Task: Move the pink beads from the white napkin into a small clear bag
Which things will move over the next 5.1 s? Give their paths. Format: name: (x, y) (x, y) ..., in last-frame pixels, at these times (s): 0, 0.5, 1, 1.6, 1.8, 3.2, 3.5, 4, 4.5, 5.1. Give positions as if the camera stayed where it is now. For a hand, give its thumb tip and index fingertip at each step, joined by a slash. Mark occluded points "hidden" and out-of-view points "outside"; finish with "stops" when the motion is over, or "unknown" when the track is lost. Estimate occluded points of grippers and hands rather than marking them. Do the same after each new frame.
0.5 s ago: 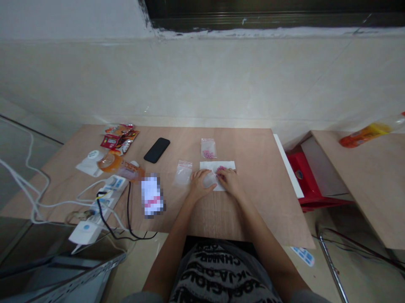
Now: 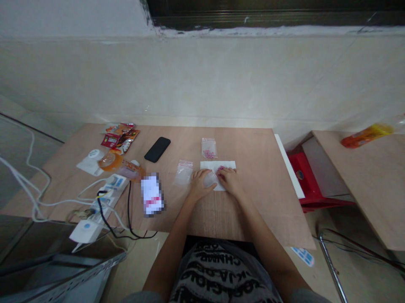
right hand: (219, 176)/(216, 176) (222, 177)/(220, 176) (221, 178)/(219, 176) (226, 173)/(227, 173) (226, 173)/(227, 174) (220, 177)/(219, 177) (222, 176)/(221, 177) (220, 179)/(221, 178) (220, 179)/(220, 179) (222, 176)/(221, 177)

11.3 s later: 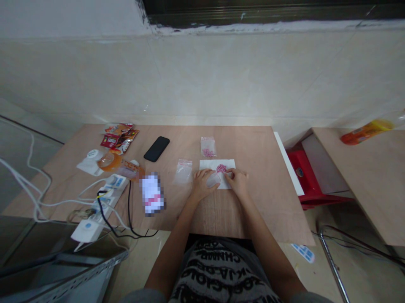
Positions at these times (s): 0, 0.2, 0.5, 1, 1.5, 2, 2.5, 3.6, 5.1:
small clear zip bag: (213, 178) (213, 178) (213, 179) (214, 179) (213, 179) (212, 178) (216, 180) (218, 181) (217, 171)
left hand: (218, 184)/(216, 172) (218, 184)/(216, 172) (218, 184)/(215, 172) (218, 184)/(215, 172) (218, 184)/(216, 172) (218, 183)/(215, 172) (210, 171)/(211, 173) (217, 176)/(216, 176) (214, 167)/(216, 167)
right hand: (225, 172)/(226, 173) (223, 171)/(225, 173) (223, 172)/(224, 173) (222, 174)/(223, 174) (219, 177)/(218, 176) (218, 180)/(218, 178) (223, 173)/(224, 171) (222, 174)/(222, 169) (234, 169)/(234, 167)

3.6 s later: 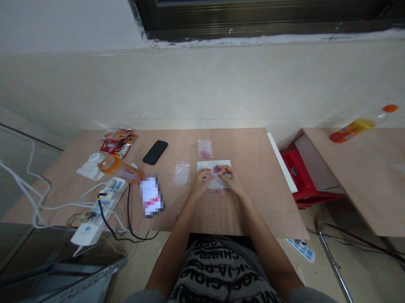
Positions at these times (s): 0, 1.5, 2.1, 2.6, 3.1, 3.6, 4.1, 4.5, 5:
small clear zip bag: (215, 181) (214, 171) (205, 147) stops
small clear zip bag: (182, 173) (182, 173) (182, 173) (182, 173) (182, 173) (183, 169) (185, 168) (207, 170) (210, 173)
left hand: (213, 176)/(213, 176) (210, 167)/(212, 167) (202, 138)/(203, 141) (195, 143)/(193, 137) (188, 170)/(176, 165) (189, 172)/(175, 167) (191, 171)/(179, 164) (212, 176)/(206, 165) (215, 178)/(210, 167)
right hand: (218, 174)/(218, 169) (229, 168)/(229, 167) (229, 169)/(229, 170) (229, 169)/(229, 170) (229, 170)/(231, 170) (229, 170)/(230, 170) (227, 171)/(227, 170) (223, 169)/(222, 169) (223, 171)/(224, 170)

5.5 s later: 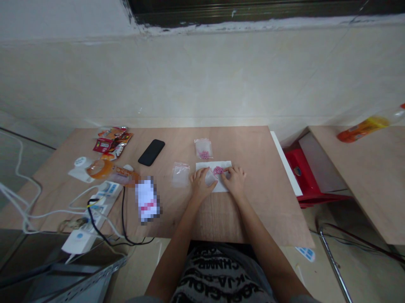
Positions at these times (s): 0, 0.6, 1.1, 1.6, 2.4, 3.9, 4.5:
right hand: (223, 173)/(224, 173) (217, 177)/(215, 175) (223, 172)/(223, 170) (223, 173)/(223, 171) (220, 173)/(220, 173) (224, 170)/(224, 169) (221, 173)/(220, 173)

